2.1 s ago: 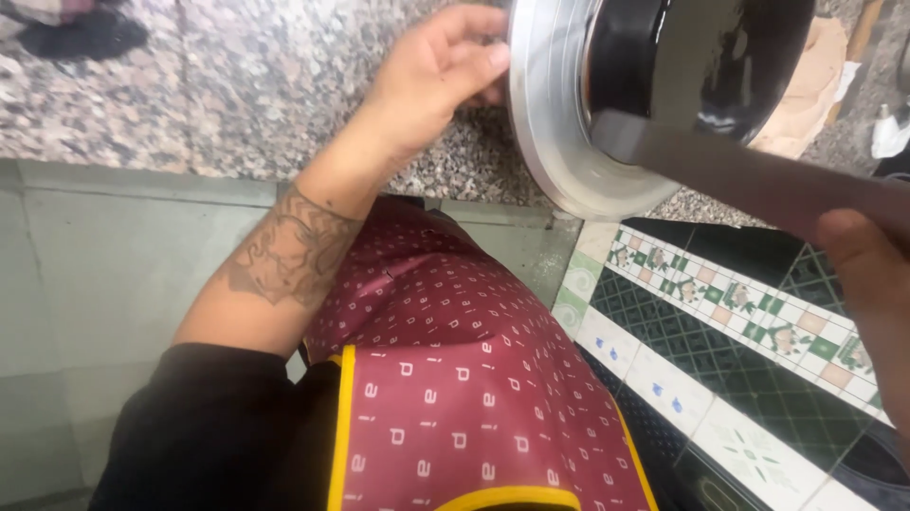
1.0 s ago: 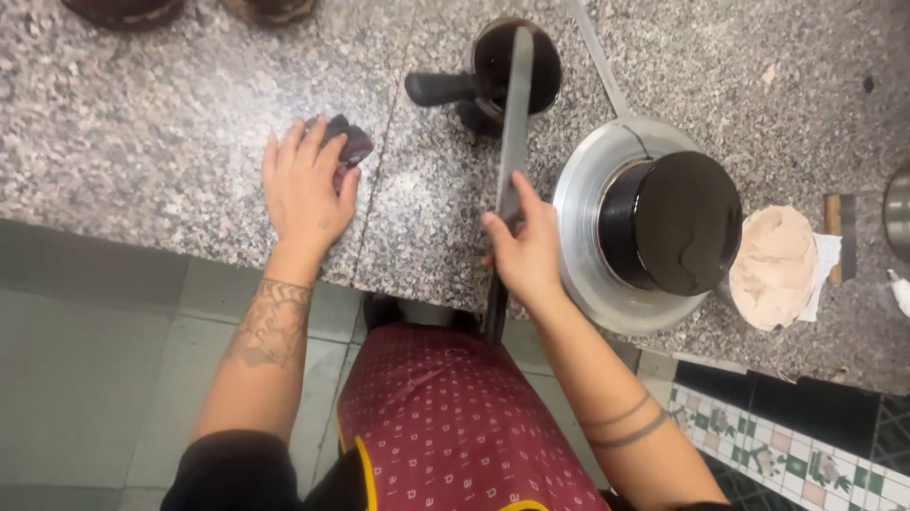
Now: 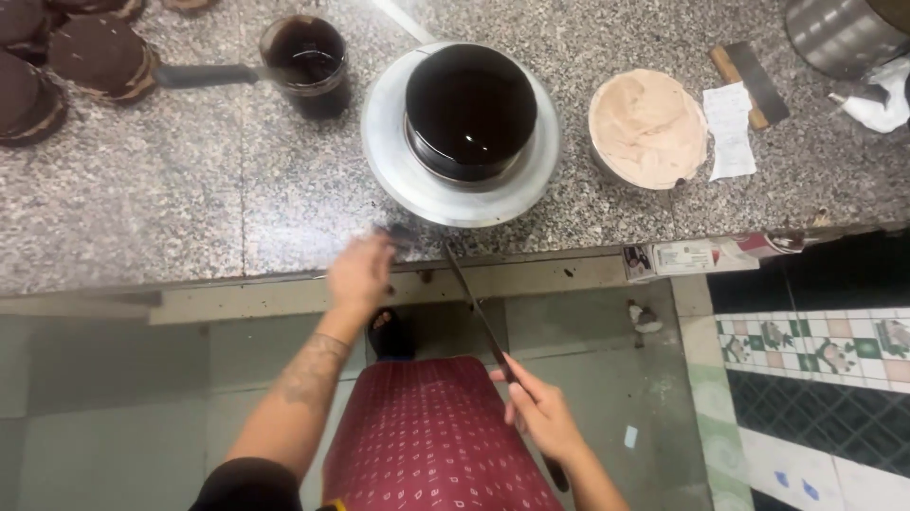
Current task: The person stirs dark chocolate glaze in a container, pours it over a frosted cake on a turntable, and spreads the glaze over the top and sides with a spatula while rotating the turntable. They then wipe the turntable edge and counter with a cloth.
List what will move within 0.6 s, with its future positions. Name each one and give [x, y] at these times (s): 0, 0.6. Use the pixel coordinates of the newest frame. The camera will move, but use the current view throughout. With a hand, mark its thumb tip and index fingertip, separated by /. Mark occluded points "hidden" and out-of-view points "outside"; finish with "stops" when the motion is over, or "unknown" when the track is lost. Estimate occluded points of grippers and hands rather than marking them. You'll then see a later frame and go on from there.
long metal spatula with black handle: [500, 358] [440, 351]
plaid cloth: [387, 248] [413, 302]
left hand: [385, 249]/[383, 239] [422, 289]/[420, 284]
right hand: [509, 389]/[502, 353] [468, 368]/[452, 335]

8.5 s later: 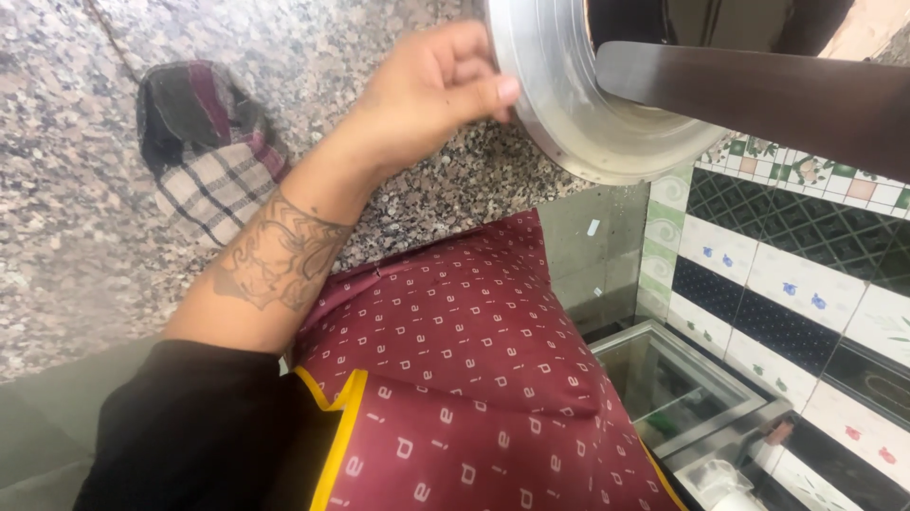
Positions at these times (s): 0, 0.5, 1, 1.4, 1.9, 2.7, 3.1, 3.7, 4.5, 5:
long metal spatula with black handle: hidden hidden hidden outside [373, 103] [687, 250] [624, 239] [561, 219] [551, 190] [552, 177]
plaid cloth: [210, 149] [210, 149] [210, 149] [236, 152] [176, 130] [342, 21] stops
round metal cake turntable: [619, 57] [619, 45] outside outside outside outside outside outside outside outside
chocolate-glazed cake: [711, 26] [712, 31] outside outside outside outside outside outside outside outside
left hand: [512, 86]/[525, 57] [506, 53]/[509, 40] [392, 54]/outside [289, 171]/[242, 98] [166, 104]/[127, 47] [511, 93]/[479, 60] outside outside [534, 147]/[534, 144] [504, 66]/[511, 87]

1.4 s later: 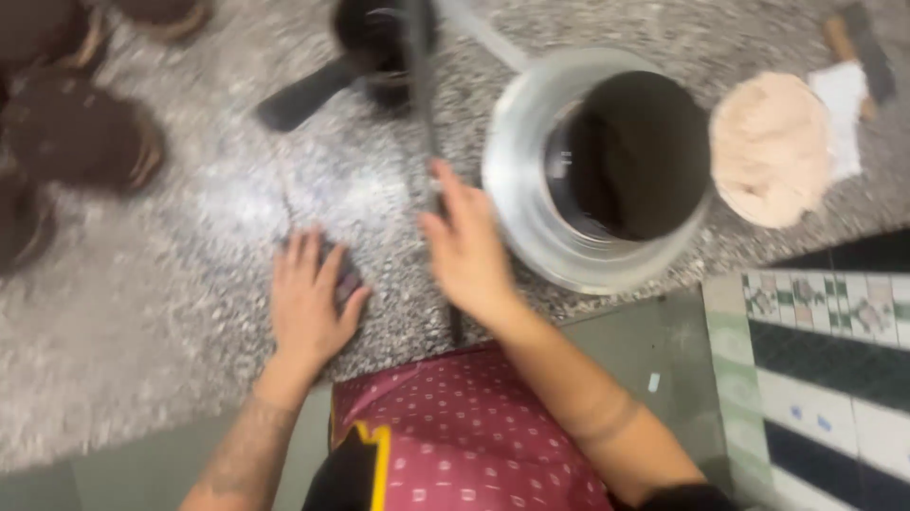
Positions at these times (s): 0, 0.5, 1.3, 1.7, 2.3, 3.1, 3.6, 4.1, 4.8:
long metal spatula with black handle: [432, 159] [428, 243] [714, 352] [655, 344] [588, 326] [575, 301] [576, 291] [577, 266] [600, 217]
plaid cloth: [336, 277] [304, 265] [396, 202] stops
round metal cake turntable: [597, 170] [597, 170] [605, 131] [570, 130] [557, 142] [583, 156] [575, 149] [569, 139] [611, 95]
chocolate-glazed cake: [630, 156] [630, 156] [632, 106] [585, 104] [570, 123] [613, 143] [607, 137] [599, 118] [643, 66]
left hand: [366, 289]/[343, 245] [300, 251]/[286, 222] [515, 229]/[497, 211] [475, 101]/[495, 105] [514, 35]/[519, 48] [540, 264]/[544, 263] [512, 213]/[521, 225] [507, 211]/[517, 222] [396, 350]/[388, 329]
right hand: [429, 221]/[443, 163] [457, 292]/[453, 245] [658, 414]/[648, 406] [660, 376]/[650, 370] [611, 322]/[599, 328] [585, 298]/[578, 308] [591, 318]/[577, 312] [593, 294]/[580, 293] [540, 318]/[523, 322]

